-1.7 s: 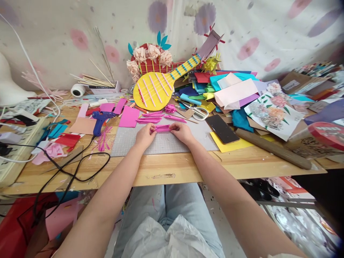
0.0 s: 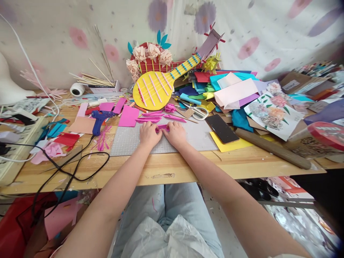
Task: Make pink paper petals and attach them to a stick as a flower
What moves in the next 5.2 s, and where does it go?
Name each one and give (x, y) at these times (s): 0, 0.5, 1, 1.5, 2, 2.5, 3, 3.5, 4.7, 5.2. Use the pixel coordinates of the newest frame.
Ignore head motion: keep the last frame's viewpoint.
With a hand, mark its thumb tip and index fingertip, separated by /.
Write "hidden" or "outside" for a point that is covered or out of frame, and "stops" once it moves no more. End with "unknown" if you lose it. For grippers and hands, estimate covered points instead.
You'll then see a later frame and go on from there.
left hand: (160, 130)/(158, 130) (155, 131)/(158, 131) (155, 129)/(154, 124) (156, 129)/(156, 127) (156, 131)/(157, 132) (156, 130)/(155, 130) (159, 125)/(153, 123) (158, 127)/(158, 125) (155, 129)/(154, 130) (153, 130)/(152, 132)
right hand: (164, 129)/(167, 128) (173, 129)/(169, 127) (172, 129)/(167, 127) (169, 129)/(167, 121) (166, 127)/(166, 129) (165, 131)/(164, 127) (164, 129)/(164, 128) (164, 130)/(164, 128) (169, 127)/(171, 130) (170, 129)/(170, 129)

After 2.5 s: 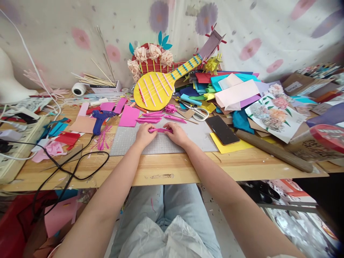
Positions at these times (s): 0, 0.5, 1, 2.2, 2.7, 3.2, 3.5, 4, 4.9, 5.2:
left hand: (156, 131)/(155, 130) (159, 126)/(154, 124) (158, 128)/(158, 125) (155, 130)/(154, 130) (153, 130)/(152, 133) (155, 129)/(153, 129) (160, 132)/(156, 125) (160, 124)/(158, 123) (154, 119)/(156, 122) (150, 118)/(154, 121)
right hand: (166, 131)/(164, 128) (164, 130)/(164, 128) (164, 131)/(165, 128) (169, 128)/(171, 130) (171, 130)/(170, 129) (169, 130)/(170, 132) (168, 129)/(169, 131) (166, 126)/(166, 128) (163, 129)/(165, 132) (163, 128)/(165, 126)

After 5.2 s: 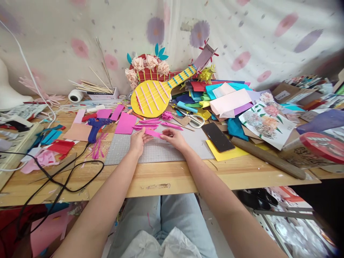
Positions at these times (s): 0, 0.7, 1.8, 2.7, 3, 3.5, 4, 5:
folded pink paper petal: (153, 133) (166, 130) (169, 129) (155, 134) (155, 134) (158, 133) (160, 128) (163, 127)
folded pink paper petal: (149, 125) (149, 125) (148, 125) (154, 134) (154, 135) (156, 134) (159, 129) (163, 127)
left hand: (147, 126)/(151, 129) (143, 124)/(145, 123) (148, 125)/(143, 122) (154, 130)/(151, 129) (155, 130)/(150, 129) (156, 128)/(154, 131) (156, 129)/(154, 135) (156, 135)/(159, 129)
right hand: (159, 136)/(162, 133) (165, 132)/(164, 132) (169, 127)/(169, 125) (155, 131)/(159, 127) (155, 131)/(158, 128) (158, 126)/(163, 131) (160, 125)/(163, 129) (162, 124)/(165, 128)

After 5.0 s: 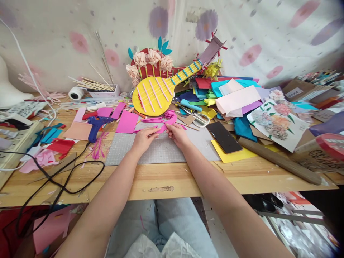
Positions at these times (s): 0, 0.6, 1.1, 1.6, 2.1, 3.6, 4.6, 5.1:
folded pink paper petal: (166, 126) (165, 127) (158, 133) (158, 132) (159, 132) (142, 128) (128, 127) (140, 126)
folded pink paper petal: (166, 127) (165, 127) (158, 133) (158, 133) (158, 132) (142, 128) (128, 127) hidden
left hand: (159, 135)/(161, 129) (160, 134)/(160, 127) (162, 134)/(165, 134) (161, 135)/(164, 134) (161, 135)/(162, 135) (148, 124)/(152, 126) (128, 118)/(131, 117) (148, 123)/(143, 129)
right hand: (165, 123)/(168, 128) (169, 121)/(171, 126) (160, 128)/(164, 129) (164, 126)/(166, 129) (165, 124)/(167, 127) (159, 125)/(160, 125) (152, 126)/(148, 121) (153, 130)/(155, 128)

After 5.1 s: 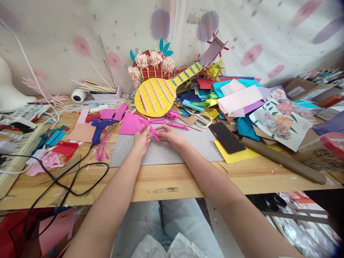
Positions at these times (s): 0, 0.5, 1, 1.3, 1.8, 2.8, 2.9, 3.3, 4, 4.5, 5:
folded pink paper petal: (143, 128) (144, 131) (147, 132) (148, 130) (147, 129) (147, 127) (147, 128) (151, 131) (148, 127) stops
folded pink paper petal: (152, 131) (151, 131) (156, 134) (157, 136) (158, 135) (157, 137) (157, 137) (155, 134) (156, 130) (156, 132) (157, 134)
folded pink paper petal: (178, 126) (176, 124) (161, 134) (160, 139) (160, 135) (163, 129) (165, 128) (167, 129) (160, 130) (158, 133) (159, 135)
left hand: (152, 125)/(146, 130) (151, 125)/(146, 130) (157, 129)/(153, 132) (159, 129)/(155, 132) (148, 132)/(146, 134) (153, 132)/(150, 134) (153, 133)/(150, 134) (155, 135)/(152, 137) (157, 130)/(154, 132) (156, 129)/(155, 131) unknown
right hand: (156, 131)/(158, 129) (179, 127)/(179, 126) (162, 131)/(164, 131) (158, 132)/(160, 131) (160, 136)/(161, 133) (164, 132)/(166, 128) (166, 132)/(167, 128) (167, 131)/(169, 129) (160, 131)/(163, 130) (157, 133)/(160, 131) (158, 132)/(160, 134)

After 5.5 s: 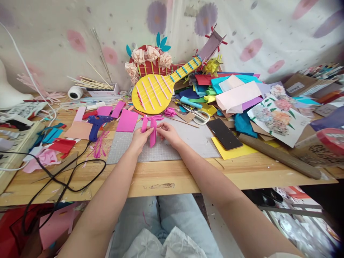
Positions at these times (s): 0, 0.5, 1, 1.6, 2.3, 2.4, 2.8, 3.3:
folded pink paper petal: (144, 126) (152, 128) (151, 128) (147, 130) (153, 132) (153, 132) (153, 132) (149, 131)
left hand: (155, 128)/(153, 130) (159, 130)/(161, 135) (160, 136)/(159, 138) (152, 123)/(157, 132) (162, 135)/(161, 140) (160, 132)/(160, 139) (160, 134)/(162, 139) (150, 123)/(155, 132)

